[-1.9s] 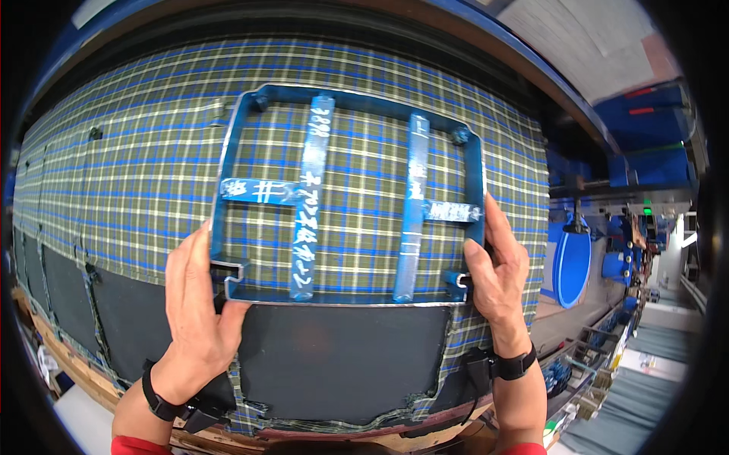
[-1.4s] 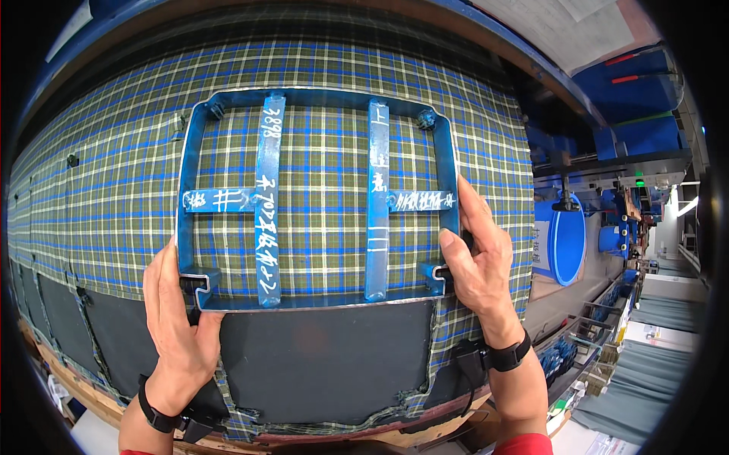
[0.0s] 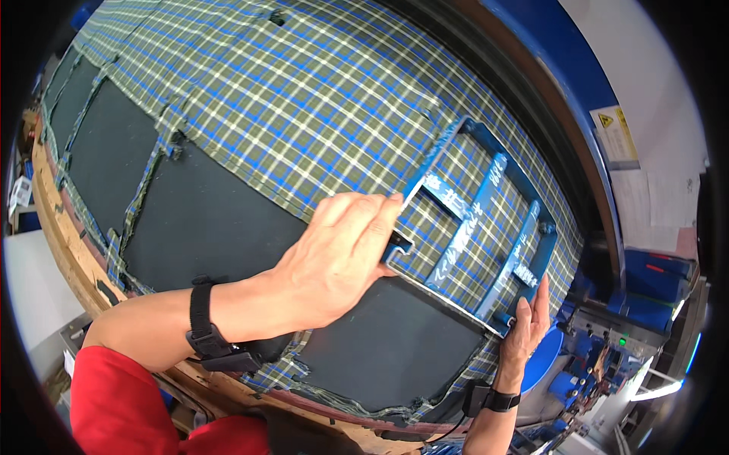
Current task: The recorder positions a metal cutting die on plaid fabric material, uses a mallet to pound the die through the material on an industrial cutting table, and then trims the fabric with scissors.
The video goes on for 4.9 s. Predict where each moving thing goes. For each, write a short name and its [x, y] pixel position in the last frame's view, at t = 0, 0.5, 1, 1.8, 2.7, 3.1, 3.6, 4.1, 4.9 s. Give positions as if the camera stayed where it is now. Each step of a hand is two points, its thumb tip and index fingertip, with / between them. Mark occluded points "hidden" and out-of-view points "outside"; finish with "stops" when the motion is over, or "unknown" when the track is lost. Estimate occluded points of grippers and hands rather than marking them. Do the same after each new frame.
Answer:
blue metal cutting die: [487, 227] [467, 224] [464, 226] [473, 228] [464, 223] [466, 225] [471, 226] [470, 226] [473, 220]
left hand: [376, 268]/[404, 201] [354, 247]/[392, 185] [341, 231]/[367, 172] [347, 236]/[365, 172] [349, 245]/[383, 184] [352, 238]/[374, 173] [343, 234]/[365, 169] [346, 233]/[374, 176] [358, 232]/[385, 167]
right hand: [525, 299]/[542, 273] [521, 295]/[541, 266] [512, 292]/[534, 262] [524, 294]/[533, 266] [521, 291]/[533, 265] [517, 286]/[533, 261] [516, 291]/[534, 263] [513, 292]/[533, 263] [515, 284]/[531, 256]

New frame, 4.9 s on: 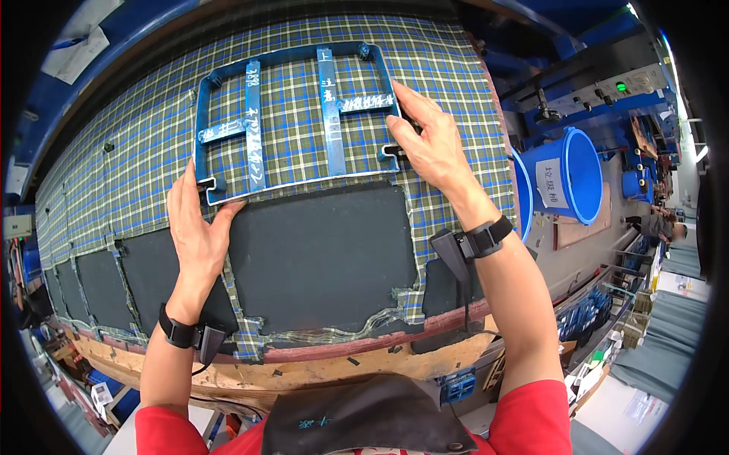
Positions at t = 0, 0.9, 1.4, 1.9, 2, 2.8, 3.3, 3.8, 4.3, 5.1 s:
wooden sliding cutting table: [245, 239] [245, 239] [245, 239] [204, 280] [206, 279] [153, 296] [153, 296] [178, 277] [218, 281] [186, 277]
left hand: [233, 202]/[194, 157] [234, 190]/[193, 148] [204, 207]/[163, 174] [203, 360]/[201, 353] [203, 361]/[202, 355] [59, 331]/[49, 313] unknown
right hand: [393, 121]/[396, 86] [446, 158]/[453, 124] [527, 243]/[533, 228] [385, 356]/[381, 349] [338, 364]/[337, 360] [262, 366]/[247, 344] [145, 279]/[72, 240] [333, 356]/[339, 351] [331, 363]/[339, 359] [320, 372]/[322, 358]

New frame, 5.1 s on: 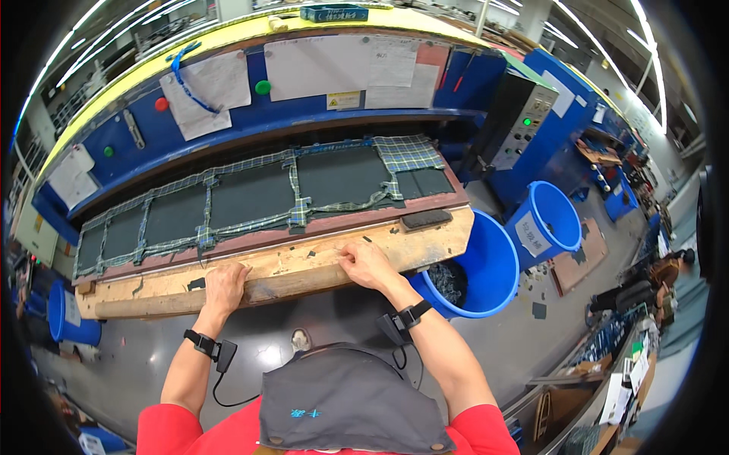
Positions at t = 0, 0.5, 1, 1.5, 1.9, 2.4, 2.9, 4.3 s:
yellow-handled mallet: [279, 22] [279, 22] [279, 22] [279, 22] outside [453, 5] [424, 162] [387, 181]
left hand: [248, 270]/[242, 273] [228, 256]/[225, 262] [308, 169]/[300, 157] [316, 172]/[308, 168] [313, 173]/[305, 168] stops
right hand: [345, 260]/[346, 257] [407, 192]/[404, 187] [366, 21]/[370, 29] [285, 13]/[291, 25] [302, 1]/[297, 7] [457, 22]/[448, 27] [430, 180]/[433, 175] [410, 202]/[418, 200]

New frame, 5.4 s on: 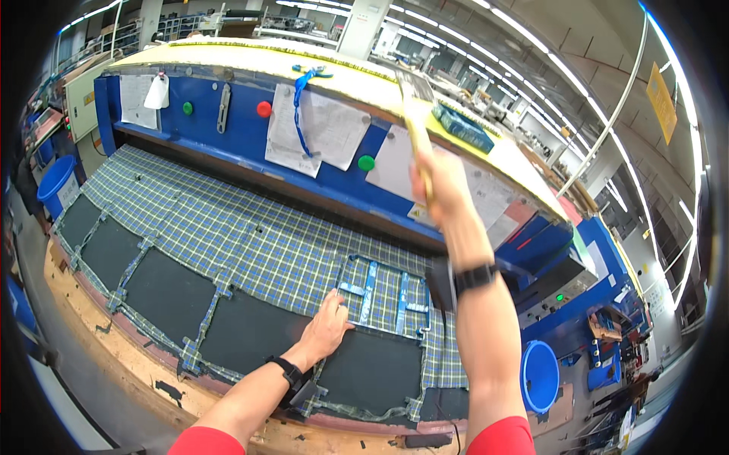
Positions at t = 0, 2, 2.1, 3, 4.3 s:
left hand: [346, 323]/[340, 313] [336, 314]/[330, 309] [337, 315]/[331, 310] [402, 312]/[407, 301] [399, 300]/[406, 287]
right hand: [411, 153]/[405, 170] outside [454, 454]/outside [419, 317]/[426, 315] [412, 306]/[417, 302]

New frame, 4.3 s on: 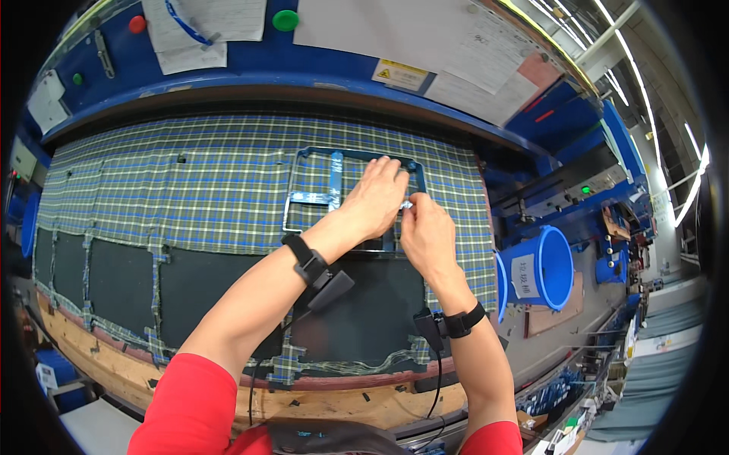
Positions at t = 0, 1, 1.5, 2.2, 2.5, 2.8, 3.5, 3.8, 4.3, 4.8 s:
blue metal cutting die: [355, 200] [366, 198] [389, 189] [212, 434] hidden hidden hidden hidden hidden hidden
wooden sliding cutting table: [233, 273] [233, 273] [233, 273] [233, 273] [197, 237] [205, 232] [205, 248] [239, 247] [274, 238] [233, 271]
left hand: [390, 197]/[397, 178] [340, 242]/[335, 204] [329, 263]/[331, 245] [200, 394]/[195, 408] unknown
right hand: [408, 206]/[414, 200] [388, 214]/[407, 193] [404, 214]/[430, 187] [356, 427]/[407, 442] [314, 394]/[314, 388] [310, 365]/[313, 362] [311, 370]/[314, 368] [303, 364]/[308, 367] [296, 365]/[300, 366] [346, 368]/[347, 356]

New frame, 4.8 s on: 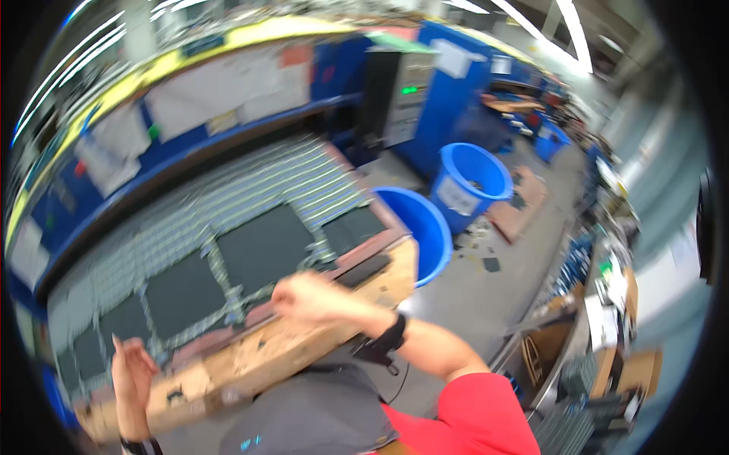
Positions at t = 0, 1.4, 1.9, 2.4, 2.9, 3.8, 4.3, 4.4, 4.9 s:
green plaid fabric piece: [237, 193] [237, 193] [199, 208] [197, 212] [199, 213] [198, 212] [197, 213] [195, 212] [205, 207]
left hand: [116, 334]/[139, 340] [229, 272]/[227, 256] [230, 272]/[227, 255] [230, 272]/[226, 253] [231, 274]/[229, 249] [229, 274]/[226, 247] [231, 274]/[227, 250] stops
right hand: [280, 308]/[280, 303] [248, 243]/[246, 239] [243, 238]/[235, 232] [239, 240]/[233, 233] [243, 242]/[237, 234] [240, 242]/[236, 234] [237, 245]/[234, 242] [235, 243]/[232, 240] [238, 220]/[249, 224]

